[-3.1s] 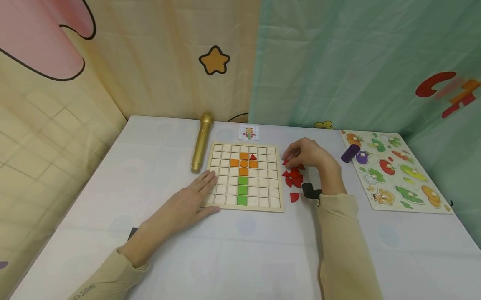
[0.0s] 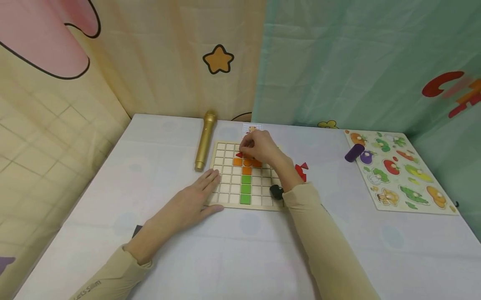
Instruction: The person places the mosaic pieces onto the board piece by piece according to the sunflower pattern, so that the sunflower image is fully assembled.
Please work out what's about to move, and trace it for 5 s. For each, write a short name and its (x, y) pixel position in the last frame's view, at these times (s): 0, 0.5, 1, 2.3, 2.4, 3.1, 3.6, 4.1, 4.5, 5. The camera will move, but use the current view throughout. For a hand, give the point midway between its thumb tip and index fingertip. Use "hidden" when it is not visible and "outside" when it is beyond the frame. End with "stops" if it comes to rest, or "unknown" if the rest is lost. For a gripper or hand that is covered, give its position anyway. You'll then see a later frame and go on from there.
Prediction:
small red triangle tile: (304, 166) (304, 166) (304, 166) (246, 165) (242, 168) (234, 172) (235, 171) stops
right hand: (238, 150) (267, 150) (299, 162) (242, 170) (238, 170) (231, 173) stops

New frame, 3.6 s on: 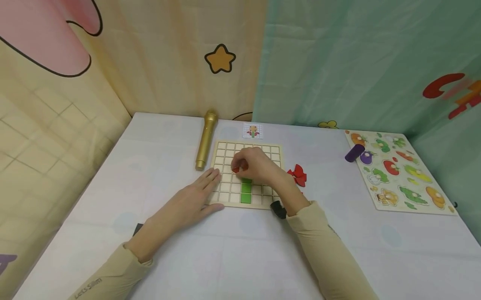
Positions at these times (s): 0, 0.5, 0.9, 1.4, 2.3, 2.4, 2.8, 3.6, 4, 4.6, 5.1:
small red triangle tile: (290, 172) (290, 172) (290, 172) (290, 172) (290, 172) (290, 172) (289, 173) (281, 169) (263, 171) (258, 170) (257, 169)
right hand: (233, 173) (234, 172) (234, 171) (234, 169) (267, 160) (275, 161) (288, 170) (279, 168) (262, 171) (259, 171) (257, 171)

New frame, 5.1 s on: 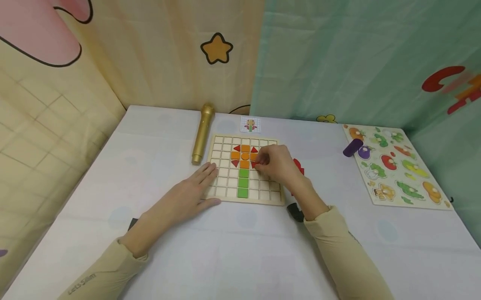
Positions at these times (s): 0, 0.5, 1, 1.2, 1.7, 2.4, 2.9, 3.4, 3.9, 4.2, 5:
red quarter-circle tile: (296, 163) (296, 163) (296, 163) (296, 163) (294, 164) (289, 164) (268, 165) (256, 174) stops
right hand: (254, 166) (253, 165) (278, 154) (290, 154) (292, 163) (288, 164) (268, 164) (253, 173) stops

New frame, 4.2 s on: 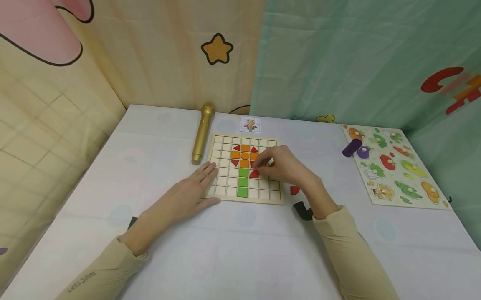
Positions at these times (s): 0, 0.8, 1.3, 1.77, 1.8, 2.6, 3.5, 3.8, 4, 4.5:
red quarter-circle tile: (295, 169) (295, 169) (295, 169) (292, 164) (292, 164) (272, 163) (236, 171) stops
right hand: (254, 171) (255, 174) (284, 161) (289, 165) (289, 165) (269, 160) (231, 167) (230, 169) (229, 170) (239, 164)

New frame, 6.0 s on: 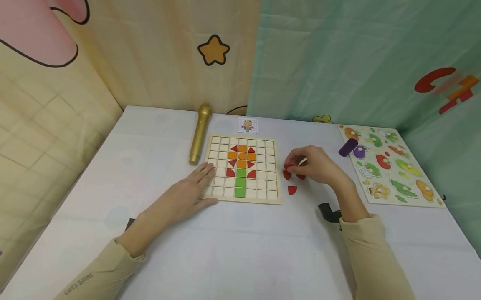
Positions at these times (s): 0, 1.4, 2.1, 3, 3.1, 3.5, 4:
red quarter-circle tile: (288, 167) (252, 181) stops
red quarter-circle tile: (301, 176) (301, 176) (301, 176) (300, 176) (300, 175) (299, 174) (291, 166)
right hand: (286, 170) (250, 182) (248, 185) (296, 173) (299, 176) (297, 178) (290, 168)

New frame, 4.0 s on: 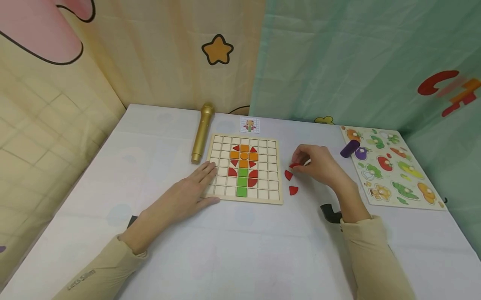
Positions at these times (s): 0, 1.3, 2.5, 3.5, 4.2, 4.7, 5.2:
red quarter-circle tile: (293, 166) (233, 178) stops
red quarter-circle tile: (289, 175) (289, 175) (289, 175) (288, 173) (283, 168) (267, 170) (264, 174)
right hand: (292, 168) (229, 177) (229, 185) (286, 176) (281, 170) (267, 169) (264, 173)

